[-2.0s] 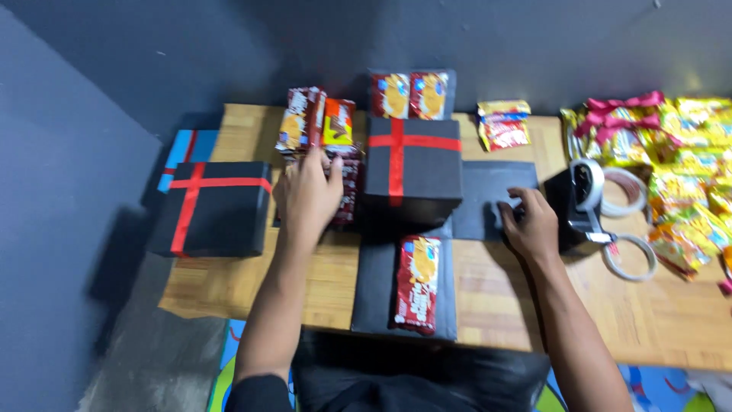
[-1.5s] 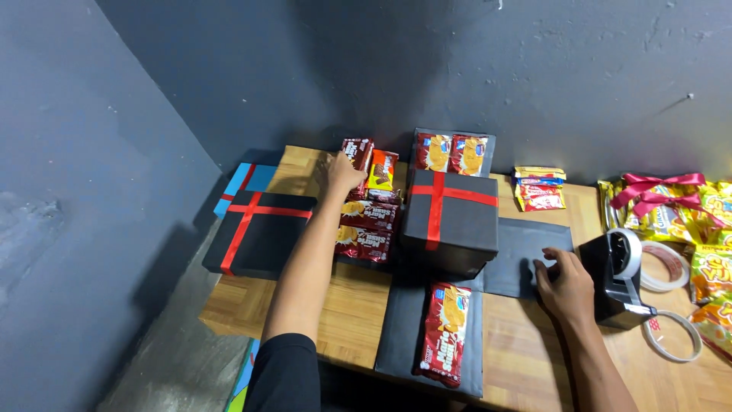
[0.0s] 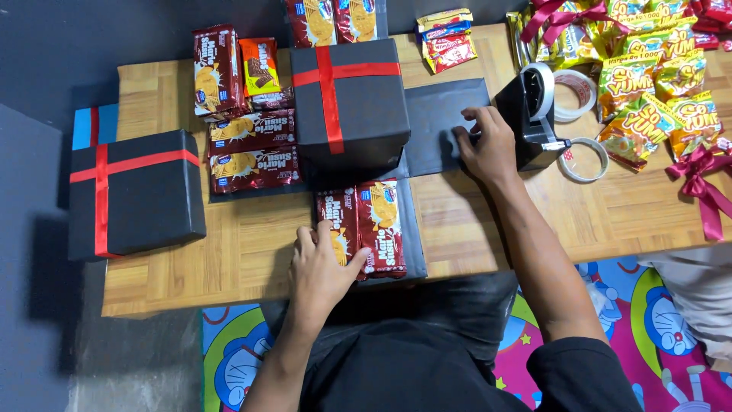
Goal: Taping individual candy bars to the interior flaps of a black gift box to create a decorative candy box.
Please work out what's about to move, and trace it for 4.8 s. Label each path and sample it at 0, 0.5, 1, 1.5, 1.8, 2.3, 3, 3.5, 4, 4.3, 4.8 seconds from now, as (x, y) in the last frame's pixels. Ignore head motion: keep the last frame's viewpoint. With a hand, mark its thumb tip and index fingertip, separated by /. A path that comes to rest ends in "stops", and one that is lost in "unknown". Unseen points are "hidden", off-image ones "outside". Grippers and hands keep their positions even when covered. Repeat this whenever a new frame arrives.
red Marie Susu biscuit pack: (336, 223) (339, 232) (338, 231) (341, 233) stops
red Marie Susu biscuit pack: (381, 229) (381, 229) (411, 220) (405, 238) (391, 235) stops
left hand: (368, 253)/(331, 226) (330, 244)/(330, 214) (336, 253)/(339, 218) (339, 265)/(342, 227) (337, 269)/(342, 224) (339, 269)/(342, 226) (343, 275)/(344, 230) (332, 253)/(335, 217) (326, 250)/(333, 214) stops
right hand: (457, 128)/(462, 113) (410, 200)/(403, 189) (420, 239)/(412, 211) (413, 251)/(403, 227) (397, 255)/(389, 222) (393, 256)/(385, 228) (388, 263)/(382, 229) (455, 222)/(455, 212) (573, 147)/(573, 139) (569, 136)/(561, 139) (569, 136)/(565, 131)

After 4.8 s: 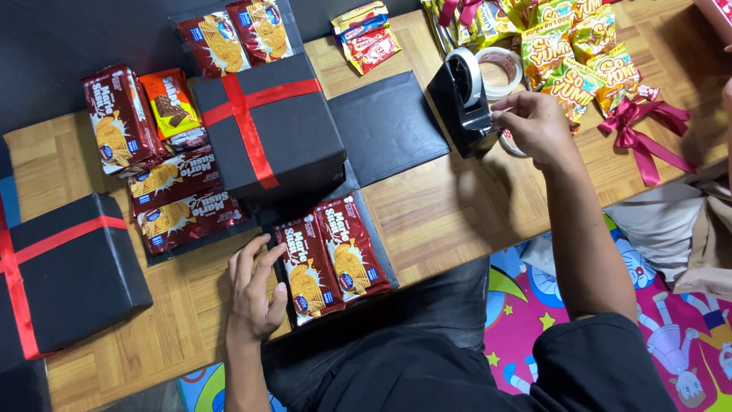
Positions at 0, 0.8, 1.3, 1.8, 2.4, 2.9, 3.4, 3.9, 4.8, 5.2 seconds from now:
piece of clear tape: hidden (500, 138) (487, 139) (421, 180) (302, 212) (302, 214) (300, 212) (300, 212) hidden hidden
left hand: (285, 286)/(284, 245) (282, 288)/(282, 247) (280, 290)/(281, 248) (268, 248)/(274, 239) (302, 258)/(296, 227) (304, 257)/(299, 229) (305, 258)/(298, 231) (304, 257)/(298, 228) (297, 258)/(293, 229) (287, 256)/(287, 225)
right hand: (498, 116)/(494, 111) (504, 147)/(507, 133) (489, 145)/(489, 142) (422, 188)/(417, 182) (314, 220)/(320, 219) (307, 220)/(315, 218) (305, 219)/(306, 209) (309, 218)/(309, 210) (335, 230)/(332, 216) (460, 131)/(458, 123)

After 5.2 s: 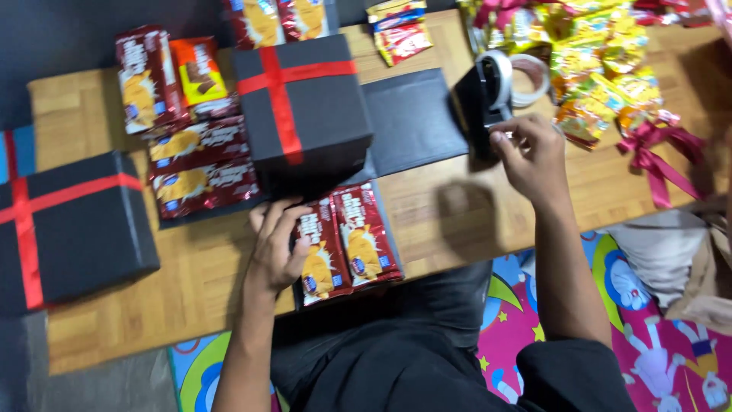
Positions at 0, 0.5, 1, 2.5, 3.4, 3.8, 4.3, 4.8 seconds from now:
piece of clear tape: hidden hidden hidden (513, 153) (345, 223) (333, 228) stops
left hand: (310, 241)/(311, 211) (307, 237)/(311, 208) (307, 236)/(311, 208) (298, 234)/(306, 212) (321, 232)/(326, 229) (319, 234)/(327, 233) (327, 232)/(328, 241) (324, 233)/(321, 247)
right hand: (495, 138)/(493, 129) (507, 126)/(509, 122) (516, 128)/(516, 119) (513, 156)/(515, 154) (367, 223)/(362, 224) (349, 230)/(355, 230) (343, 228)/(350, 230) (343, 231)/(341, 207)

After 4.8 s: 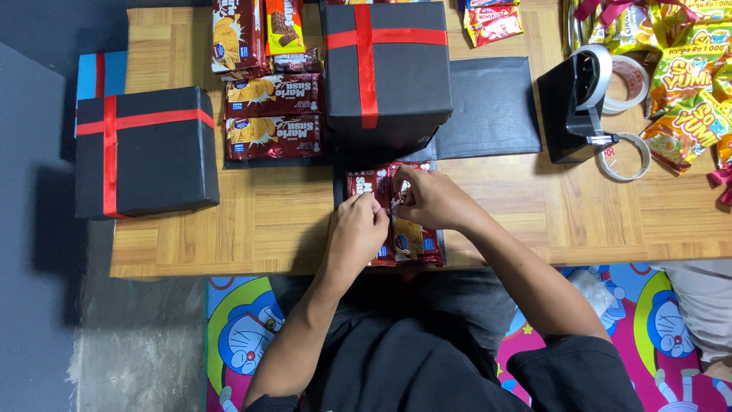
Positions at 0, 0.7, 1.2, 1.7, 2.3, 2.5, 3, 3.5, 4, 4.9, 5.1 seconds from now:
piece of clear tape: hidden hidden hidden hidden hidden hidden hidden (604, 159) (595, 165) (591, 166) (583, 175)
left hand: (379, 211)/(374, 224) (370, 209)/(365, 193) (361, 246)/(368, 208) (365, 252)/(360, 213) (363, 247)/(355, 207) (361, 246)/(354, 207) (361, 245)/(355, 209) (359, 245)/(355, 211) (360, 246)/(356, 211) (337, 246)/(353, 213) (339, 240)/(350, 210)
right hand: (397, 214)/(399, 190) (404, 209)/(406, 189) (421, 228)/(420, 197) (445, 218)/(441, 189) (598, 140)/(599, 144) (604, 135)/(600, 142) (610, 146)/(616, 131) (607, 170)/(617, 159) (593, 173)/(595, 171) (585, 173)/(590, 170) (583, 176)/(583, 172)

